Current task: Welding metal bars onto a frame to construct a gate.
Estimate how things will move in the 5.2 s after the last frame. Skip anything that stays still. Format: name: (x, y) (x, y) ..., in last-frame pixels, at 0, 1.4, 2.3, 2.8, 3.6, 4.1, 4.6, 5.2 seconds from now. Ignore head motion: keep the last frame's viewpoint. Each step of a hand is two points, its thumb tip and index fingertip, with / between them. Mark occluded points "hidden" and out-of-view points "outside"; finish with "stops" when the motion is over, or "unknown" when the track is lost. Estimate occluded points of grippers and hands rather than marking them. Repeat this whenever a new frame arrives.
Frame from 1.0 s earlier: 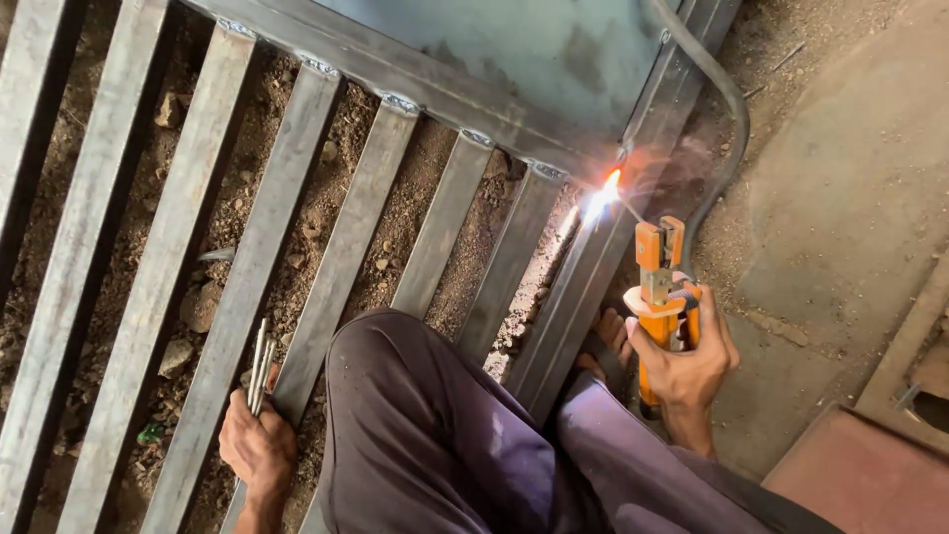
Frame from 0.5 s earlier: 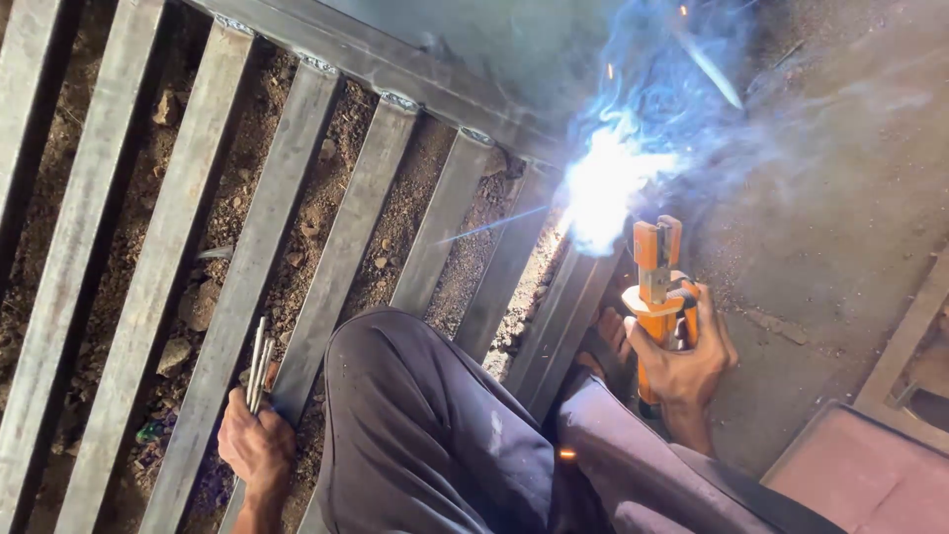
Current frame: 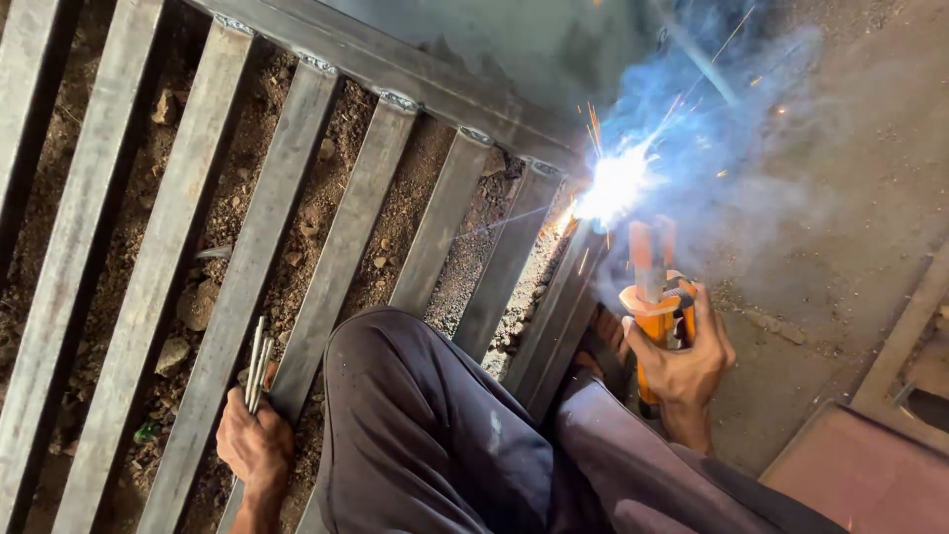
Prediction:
orange electrode holder: (651, 301) (654, 298) (657, 297) (653, 297) (654, 291) (664, 294) (660, 285) (664, 285)
bunch of welding rods: (258, 365) (261, 368) (266, 367) (267, 363) (273, 363) (275, 361) (276, 362) (286, 360)
left hand: (257, 399)/(251, 404) (256, 400)/(255, 411) (264, 406)/(260, 408) (264, 393)/(262, 400) (268, 391)/(266, 402) (268, 398)/(270, 401) (271, 390)/(271, 400) (289, 396)/(277, 396)
right hand: (631, 319)/(686, 278) (633, 318)/(692, 280) (633, 315)/(681, 280) (629, 315)/(681, 274) (631, 311)/(699, 271) stops

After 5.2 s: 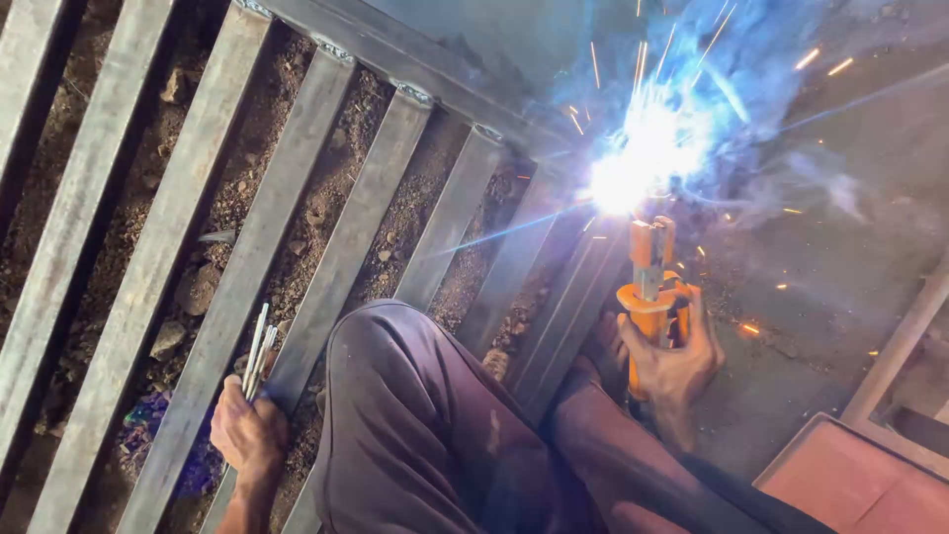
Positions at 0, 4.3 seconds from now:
orange electrode holder: (649, 300) outside
right hand: (623, 318)/(689, 285) outside

